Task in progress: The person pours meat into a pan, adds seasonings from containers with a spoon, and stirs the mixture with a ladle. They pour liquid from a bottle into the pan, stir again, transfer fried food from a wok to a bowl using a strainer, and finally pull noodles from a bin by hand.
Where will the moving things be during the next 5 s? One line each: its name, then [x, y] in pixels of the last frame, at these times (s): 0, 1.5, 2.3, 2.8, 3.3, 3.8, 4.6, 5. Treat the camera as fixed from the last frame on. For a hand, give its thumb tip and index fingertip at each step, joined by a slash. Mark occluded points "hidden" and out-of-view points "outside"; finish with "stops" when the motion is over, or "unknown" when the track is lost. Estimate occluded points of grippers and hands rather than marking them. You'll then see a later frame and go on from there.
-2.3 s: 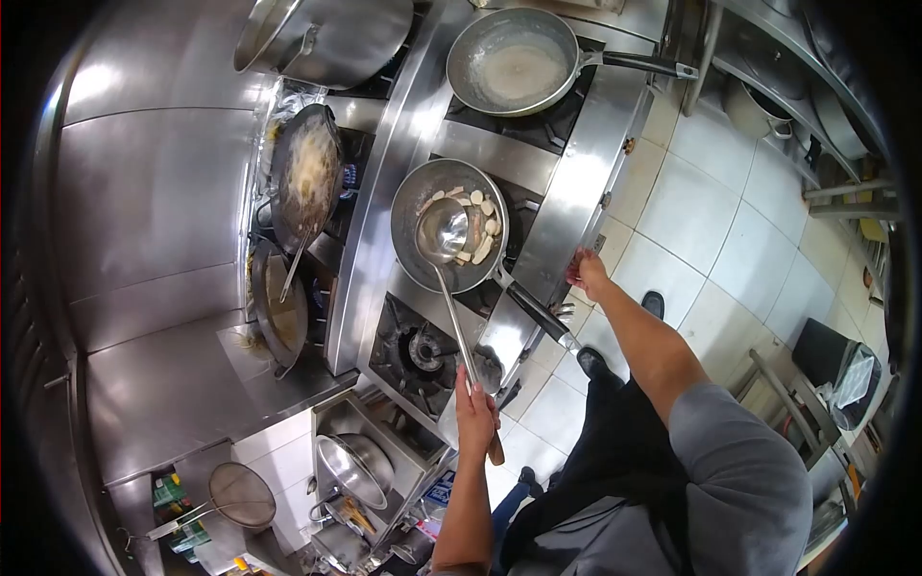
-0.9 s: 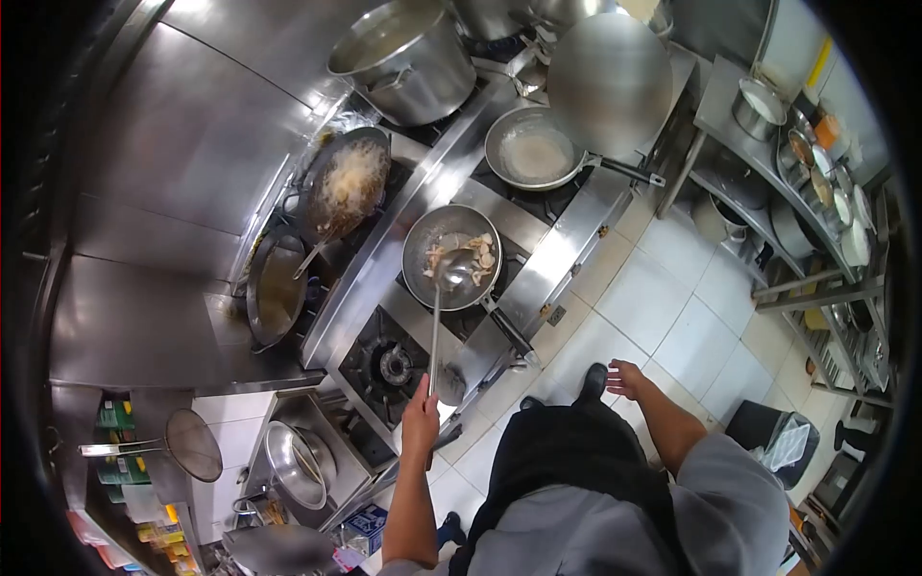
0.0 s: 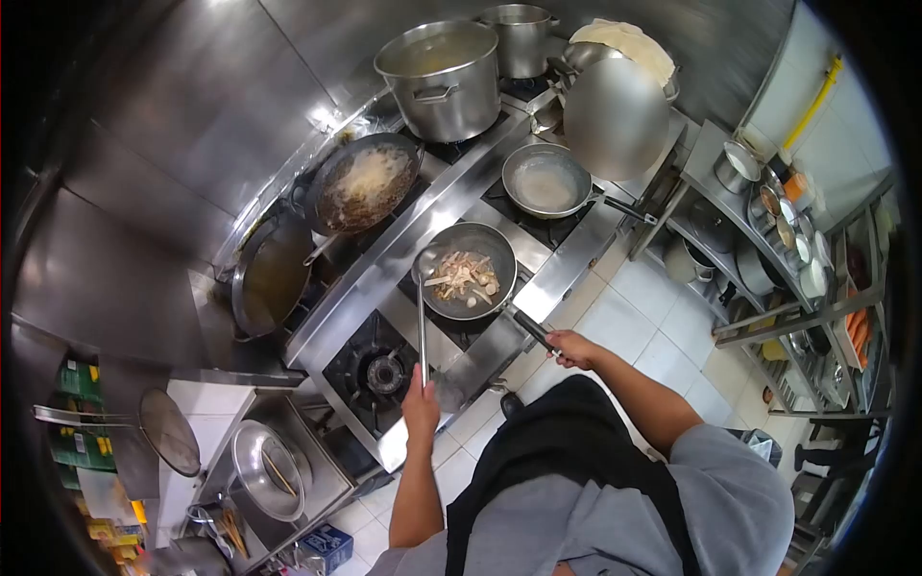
long steel ladle with wooden handle: [422, 325] [487, 329] [519, 286] [452, 38] [481, 33] [511, 10] [563, 70] [476, 25]
black-handled frying pan with meat: [465, 271] [465, 271] [497, 230] [540, 120] [550, 101] [544, 85] [560, 93] [550, 83]
left hand: [433, 386]/[420, 367] [524, 365]/[503, 360] [579, 327]/[552, 325] [475, 71]/[446, 63] [474, 38]/[477, 37] [494, 9]/[498, 13] [589, 132]/[567, 93] [478, 43]/[466, 39]
right hand: [549, 338]/[545, 344] [572, 284]/[574, 291] [605, 256]/[606, 249] [641, 163]/[639, 160] [639, 148]/[641, 146] [635, 126]/[638, 126] [658, 147]/[657, 145] [649, 136]/[647, 135]

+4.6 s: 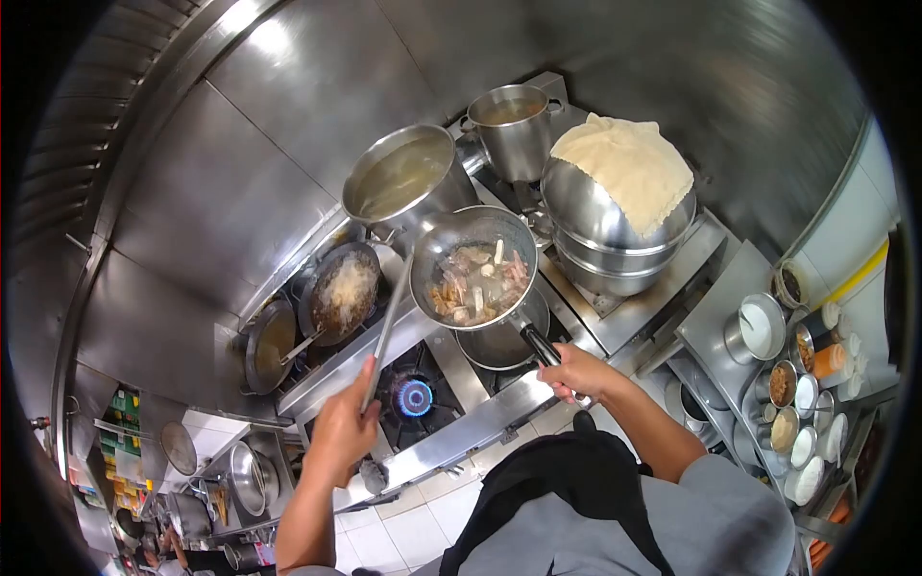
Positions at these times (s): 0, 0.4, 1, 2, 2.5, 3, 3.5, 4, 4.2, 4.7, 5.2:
long steel ladle with wooden handle: [393, 307] [364, 201] [361, 211] [378, 441] [357, 448] [373, 439] [560, 441] [729, 441] [730, 437] [721, 438] [726, 447]
black-handled frying pan with meat: [474, 268] [471, 249] [469, 257] [403, 383] [396, 395] [406, 396] stops
small metal spoon: hidden hidden hidden hidden hidden hidden [823, 412] [818, 432] [822, 441] [808, 446] [799, 450]
left hand: [378, 402]/[372, 352] [354, 236]/[356, 221] [340, 214]/[339, 222] [381, 484]/[379, 468] [377, 495]/[363, 475] [394, 500]/[380, 482] [541, 511]/[547, 515] [686, 537]/[675, 531] [692, 529]/[679, 525] [682, 529]/[673, 529] [687, 536]/[675, 535]
right hand: [541, 379]/[549, 370] [541, 357]/[547, 349] [535, 355]/[541, 347] [456, 455]/[461, 448] [433, 472]/[438, 466] [494, 475]/[502, 463] [800, 452]/[800, 457] [812, 446]/[813, 438] [814, 456]/[819, 447] [809, 454]/[805, 449] [799, 453]/[796, 451]

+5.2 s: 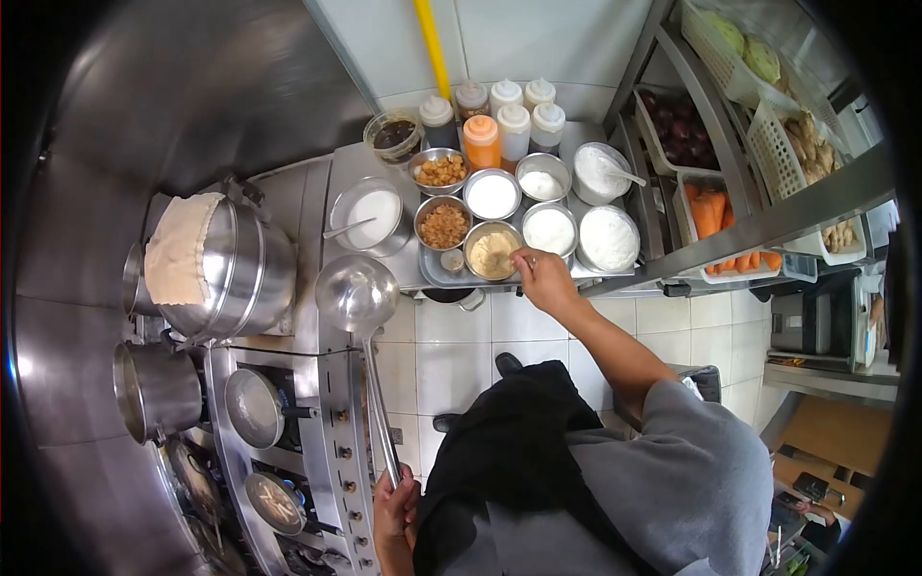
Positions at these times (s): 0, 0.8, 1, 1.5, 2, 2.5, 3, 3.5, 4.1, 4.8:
long steel ladle with wooden handle: [372, 377] [383, 376] [383, 377] [391, 380] [411, 384] [426, 373] [426, 374] [426, 378] stops
small metal spoon: [519, 258] [513, 263] [515, 262] [524, 251] [497, 254] [566, 238] [579, 236] [575, 238] [579, 234] [564, 237]
left hand: [413, 478]/[410, 479] [420, 478]/[417, 477] [421, 477]/[418, 475] [419, 474]/[420, 459] [425, 479]/[428, 460] [435, 472]/[435, 451] [439, 471]/[438, 451] [435, 472]/[435, 452] stops
right hand: [523, 260]/[520, 260] [524, 260]/[518, 266] [527, 257]/[518, 263] [543, 244]/[532, 248] [522, 265]/[513, 261] [582, 239]/[576, 239] [596, 235]/[585, 238] [595, 234]/[583, 237] [605, 230]/[594, 233] [598, 231]/[585, 235]

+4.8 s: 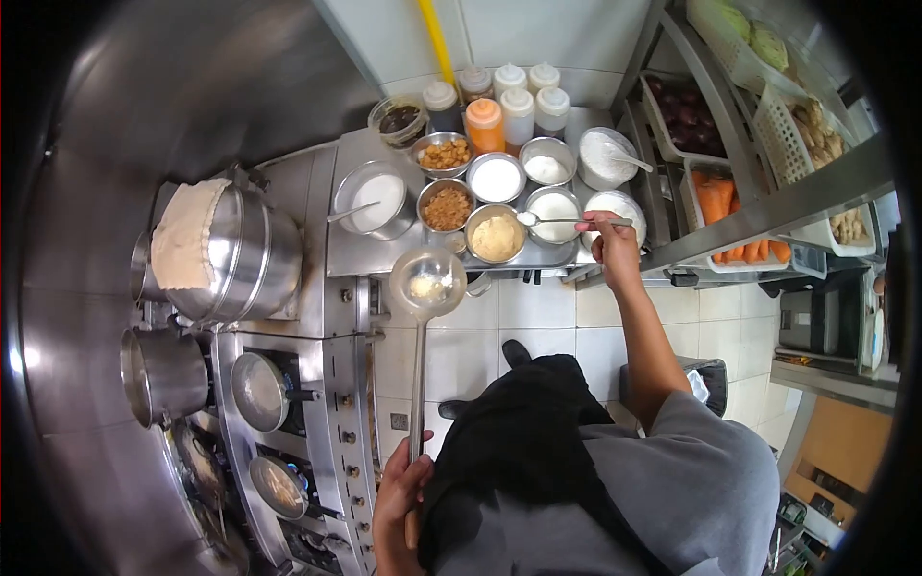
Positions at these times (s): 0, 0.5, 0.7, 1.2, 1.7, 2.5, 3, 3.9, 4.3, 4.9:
long steel ladle with wooden handle: [419, 363] [422, 371] [422, 367] [423, 364] [422, 362] [322, 443] [299, 536] [304, 534] [288, 531] [296, 534]
dark sauce squeeze bottle with stained cap: [475, 86] [475, 86] [475, 86] [475, 86] [475, 86] [482, 95] [480, 57] [247, 486] [292, 478] [300, 497]
left hand: [429, 460]/[429, 438] [436, 462]/[438, 441] [434, 461]/[435, 440] [431, 459]/[431, 438] [432, 461]/[435, 440] [356, 518]/[365, 499] [319, 534]/[322, 534] [332, 546]/[328, 543] [307, 547]/[309, 541] [324, 543]/[313, 543]
right hand: [601, 214]/[588, 218] [576, 212]/[568, 214] [590, 208]/[584, 211] [605, 210]/[593, 213] [564, 221]/[559, 218] [474, 93]/[475, 71] [473, 46]/[473, 19] [256, 497]/[222, 476] [297, 486]/[275, 471] [287, 511]/[299, 501]

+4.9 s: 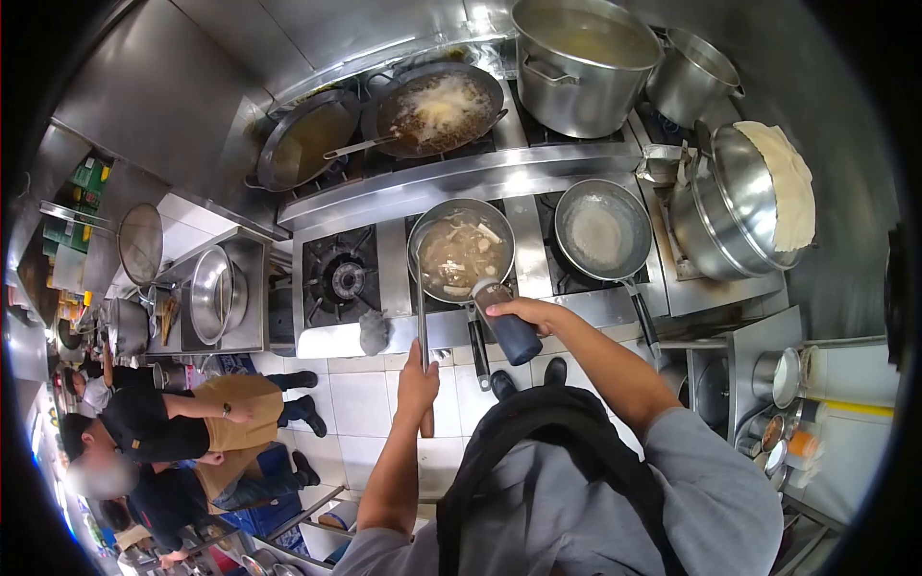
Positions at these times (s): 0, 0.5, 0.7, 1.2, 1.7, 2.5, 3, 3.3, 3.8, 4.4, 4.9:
long steel ladle with wooden handle: [421, 308] [442, 335] [423, 312] [419, 292] [430, 313] [427, 323] [414, 318] [428, 304] [438, 279] hidden hidden
dark sauce squeeze bottle with stained cap: [509, 324] [508, 325] [508, 328] [506, 331] [520, 325] [514, 334] [541, 332] [590, 346] [848, 430] [822, 429] [824, 425]
left hand: [434, 365]/[416, 340] [451, 386]/[440, 362] [439, 376]/[421, 347] [423, 346]/[414, 321] [436, 359]/[436, 350] [440, 378]/[431, 356] [427, 375]/[415, 349] [437, 361]/[421, 335] [442, 347]/[436, 333] [506, 325]/[498, 315] [499, 333]/[491, 316]
right hand: [492, 315]/[495, 317] [493, 314]/[495, 323] [493, 317]/[495, 325] [490, 328]/[496, 316] [504, 321]/[509, 316] [498, 337]/[509, 321] [532, 350]/[547, 309] [577, 365]/[596, 328] [827, 418]/[842, 420] [816, 433]/[831, 428] [819, 414]/[833, 407]

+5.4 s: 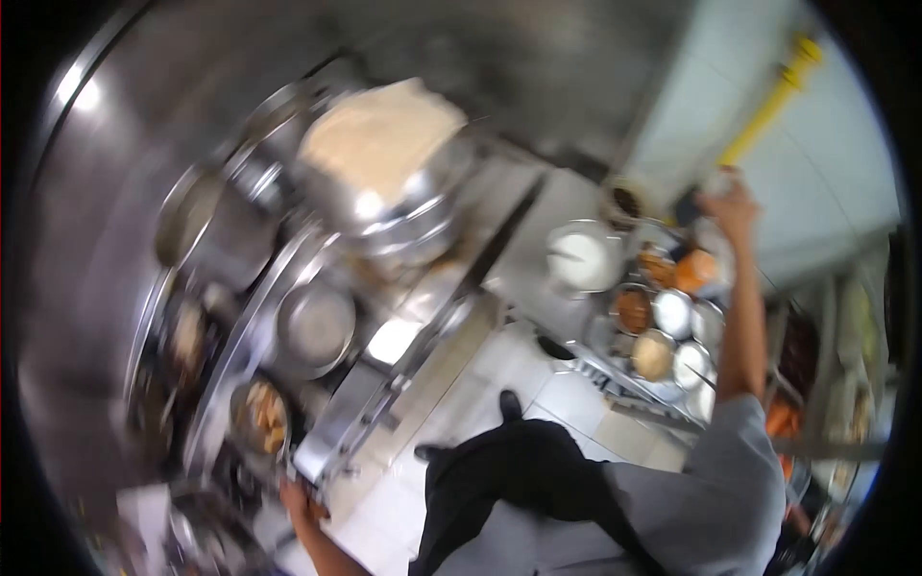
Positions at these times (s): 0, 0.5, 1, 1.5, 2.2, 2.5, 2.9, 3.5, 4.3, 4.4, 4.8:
long steel ladle with wooden handle: [279, 458] [253, 466] [255, 475] [256, 494] [258, 489] [244, 475] [253, 477] [250, 478] [260, 480] stops
dark sauce squeeze bottle with white cap: [700, 199] [513, 289] [306, 445] [301, 452] [305, 451] [305, 454] [304, 448] [306, 456] [311, 450] [310, 450] [305, 441]
left hand: [297, 477]/[287, 472] [289, 489]/[269, 482] [277, 500]/[268, 487] [285, 521]/[271, 511] [283, 521]/[278, 509] [275, 506]/[257, 493] [269, 510]/[272, 495] [281, 507]/[265, 496] [288, 509]/[279, 501] [276, 506]/[276, 501] [290, 506]/[276, 495]
right hand: [704, 197]/[727, 171] [503, 317]/[499, 270] [286, 463]/[294, 449] [272, 457]/[292, 459] [277, 456]/[296, 457] [280, 467]/[296, 455] [285, 465]/[287, 438] [278, 460]/[297, 462] [287, 465]/[304, 451] [291, 468]/[299, 445] [303, 468]/[289, 430]

